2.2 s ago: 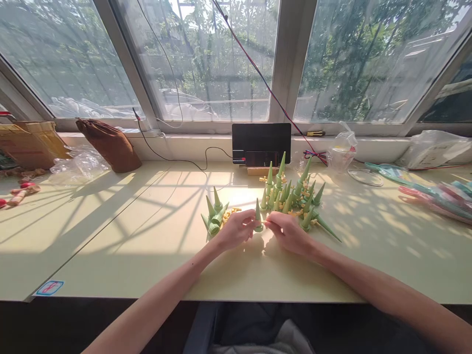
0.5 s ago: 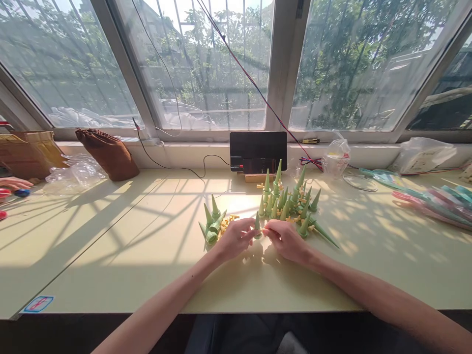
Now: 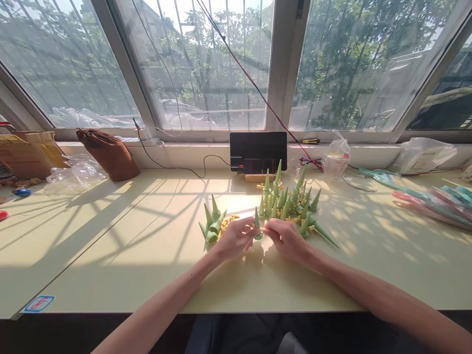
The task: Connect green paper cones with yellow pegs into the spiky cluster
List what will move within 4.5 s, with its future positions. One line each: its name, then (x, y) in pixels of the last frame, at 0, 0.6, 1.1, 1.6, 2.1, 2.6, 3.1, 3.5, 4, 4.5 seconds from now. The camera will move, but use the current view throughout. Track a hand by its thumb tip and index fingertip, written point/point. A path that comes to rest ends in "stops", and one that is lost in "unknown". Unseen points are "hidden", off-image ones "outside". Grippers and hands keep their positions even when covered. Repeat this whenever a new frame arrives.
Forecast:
left hand: (262, 229)/(259, 236) (261, 230)/(261, 234) (259, 230)/(261, 235) (259, 228)/(261, 228) (260, 232)/(263, 227) (260, 234)/(260, 236) (264, 232)/(259, 242) (264, 228)/(261, 233) (261, 231)/(262, 227) (260, 231)/(263, 226)

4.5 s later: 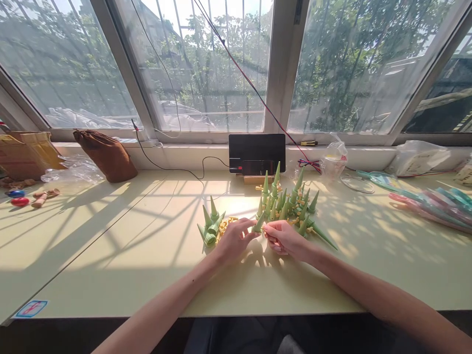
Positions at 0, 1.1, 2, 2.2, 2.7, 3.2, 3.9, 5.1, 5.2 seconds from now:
left hand: (259, 232)/(262, 228) (264, 231)/(259, 244) (259, 232)/(265, 230) (259, 230)/(266, 228) (258, 228)/(260, 232) (262, 228)/(256, 243) (262, 228)/(260, 241) (259, 222)/(257, 235) (261, 224)/(258, 237)
right hand: (262, 226)/(272, 239) (265, 228)/(274, 239) (262, 228)/(271, 239) (263, 226)/(271, 237) (263, 226)/(272, 238) (262, 230)/(271, 242) (263, 230)/(275, 242) (266, 226)/(264, 231) (267, 226)/(265, 232)

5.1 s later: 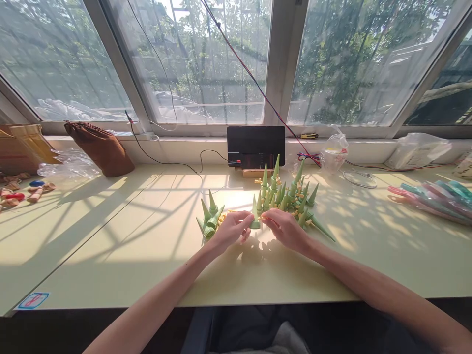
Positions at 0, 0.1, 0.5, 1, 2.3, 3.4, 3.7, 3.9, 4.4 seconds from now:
yellow peg: (260, 219) (260, 219) (261, 220) (261, 220) (259, 223) (258, 226) (259, 223) (258, 223) (256, 228)
left hand: (257, 215)/(256, 229) (259, 218)/(256, 230) (261, 224)/(256, 233) (261, 227)/(258, 224) (263, 224)/(263, 234) (262, 225)/(262, 235) (262, 222)/(256, 233) (257, 221)/(254, 222) (251, 224)/(249, 216)
right hand: (264, 220)/(262, 225) (265, 219)/(263, 225) (266, 221)/(267, 229) (264, 221)/(272, 233) (262, 229)/(264, 236) (263, 232)/(265, 241) (262, 226)/(266, 235) (262, 222)/(263, 228) (262, 230)/(256, 229)

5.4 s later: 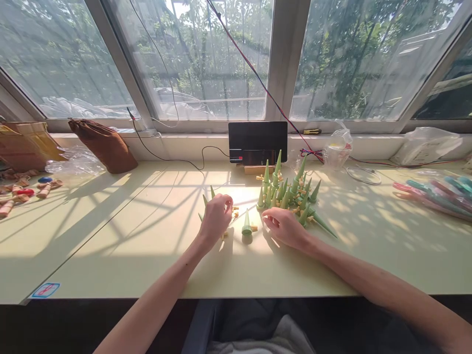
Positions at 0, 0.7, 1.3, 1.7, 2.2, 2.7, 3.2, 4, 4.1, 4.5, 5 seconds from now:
yellow peg: hidden hidden (250, 209) (258, 217) (260, 219) (263, 221) (262, 220) (261, 218) (262, 217) (263, 213) (262, 213)
left hand: (230, 204)/(234, 206) (234, 214)/(233, 221) (245, 209)/(246, 215) (253, 217)/(254, 224) (256, 220)/(255, 225) (258, 225)/(257, 229) (257, 222)/(256, 227) (256, 221)/(257, 224) (255, 218)/(255, 221) (253, 219)/(251, 219) (251, 221)/(253, 229)
right hand: (267, 218)/(262, 220) (265, 218)/(279, 227) (266, 214)/(261, 209) (263, 218)/(260, 220) (264, 215)/(264, 223) (265, 210)/(269, 224) (264, 212)/(271, 226) (264, 213)/(265, 222) (264, 213)/(266, 221) (265, 211)/(269, 215) (266, 211)/(270, 217)

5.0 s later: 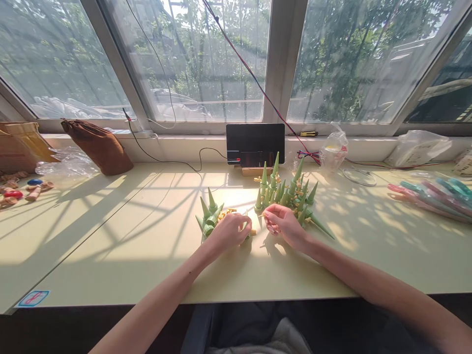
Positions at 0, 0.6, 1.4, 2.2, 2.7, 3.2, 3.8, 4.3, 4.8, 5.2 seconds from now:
green paper cone: (246, 228) (246, 222) (246, 211) (249, 209) (250, 210) (251, 209) (251, 212) stops
yellow peg: (254, 232) (254, 225) (253, 216) (256, 216) (257, 217) (257, 215) hidden hidden hidden hidden
left hand: (249, 223)/(251, 231) (254, 226)/(254, 220) (253, 221)/(253, 209) (254, 222)/(249, 199) (257, 222)/(250, 201) (256, 222)/(251, 201) (257, 224)/(258, 221) stops

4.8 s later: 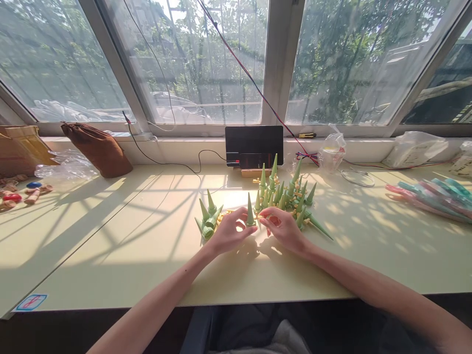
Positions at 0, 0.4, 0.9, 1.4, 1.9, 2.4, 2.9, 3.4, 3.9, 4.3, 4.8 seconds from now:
right hand: (261, 219)/(260, 219) (261, 218)/(262, 223) (261, 218)/(261, 218) (261, 219)/(261, 220) (261, 219)/(261, 218) (263, 215)/(268, 229) (260, 219)/(263, 225) (261, 218)/(267, 230) (260, 219)/(264, 227) (262, 216)/(269, 231) (260, 220)/(262, 222)

